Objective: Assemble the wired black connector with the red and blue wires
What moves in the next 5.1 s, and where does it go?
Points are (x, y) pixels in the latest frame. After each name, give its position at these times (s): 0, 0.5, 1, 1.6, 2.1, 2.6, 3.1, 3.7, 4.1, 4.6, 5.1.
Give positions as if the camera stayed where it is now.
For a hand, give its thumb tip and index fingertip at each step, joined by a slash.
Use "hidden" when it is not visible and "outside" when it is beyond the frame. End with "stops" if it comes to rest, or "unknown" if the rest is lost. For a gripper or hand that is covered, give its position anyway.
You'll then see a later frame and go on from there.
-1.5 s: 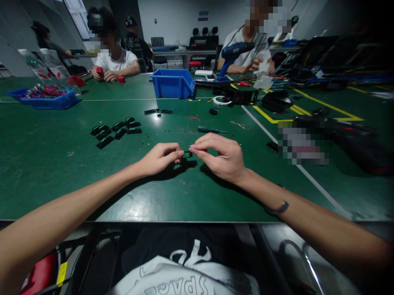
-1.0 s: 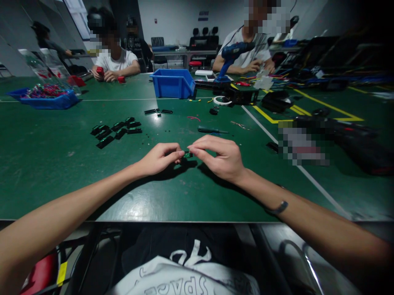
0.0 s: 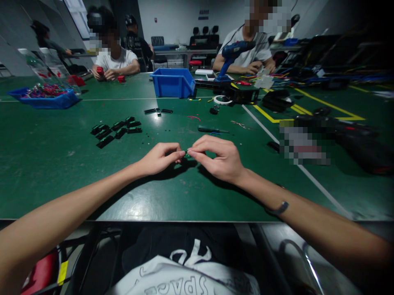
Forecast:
right hand: (192, 154)/(190, 157) (192, 154)/(191, 159) (191, 149)/(189, 150) (188, 151)/(184, 151) stops

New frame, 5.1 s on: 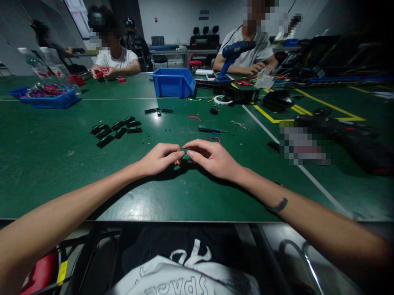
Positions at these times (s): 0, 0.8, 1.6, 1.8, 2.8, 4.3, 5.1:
left hand: (185, 153)/(180, 164) (185, 154)/(179, 165) (185, 153)/(179, 165) (185, 152)/(179, 165) (185, 154)/(180, 164) (182, 157)/(188, 149) (182, 155)/(183, 148)
right hand: (188, 154)/(182, 151) (188, 154)/(182, 152) (188, 155)/(181, 153) (188, 155)/(181, 153) (188, 156)/(181, 153) (190, 146)/(185, 145) (189, 156)/(186, 147)

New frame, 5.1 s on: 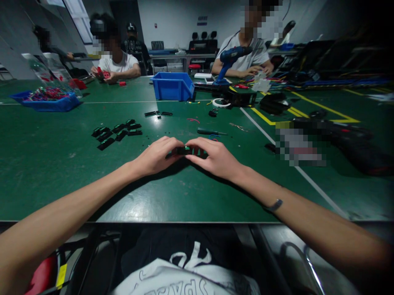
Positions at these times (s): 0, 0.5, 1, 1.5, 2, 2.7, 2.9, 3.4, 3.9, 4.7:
right hand: (189, 158)/(185, 149) (189, 157)/(186, 151) (189, 158)/(187, 152) (188, 158)/(186, 151) (188, 158)/(186, 151) (188, 158)/(185, 152) (187, 158)/(184, 153) (186, 157)/(183, 156) (186, 157)/(183, 158) (187, 159)/(185, 159)

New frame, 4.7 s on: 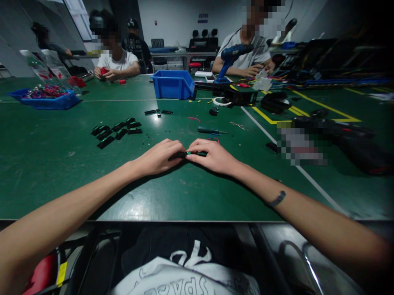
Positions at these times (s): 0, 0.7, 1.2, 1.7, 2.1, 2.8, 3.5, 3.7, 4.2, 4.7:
right hand: (188, 158)/(186, 158) (193, 157)/(188, 149) (194, 165)/(186, 157) stops

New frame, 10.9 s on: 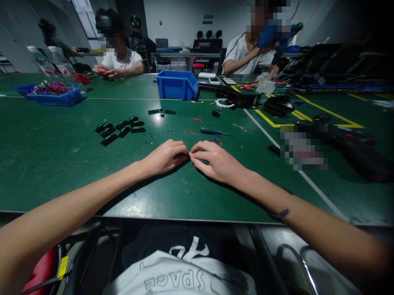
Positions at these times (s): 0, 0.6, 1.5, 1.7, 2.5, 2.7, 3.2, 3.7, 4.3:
right hand: (194, 160)/(191, 163) (193, 160)/(193, 164) (193, 160)/(193, 163) (193, 160)/(192, 163) (194, 159)/(190, 160) (195, 158)/(189, 154) stops

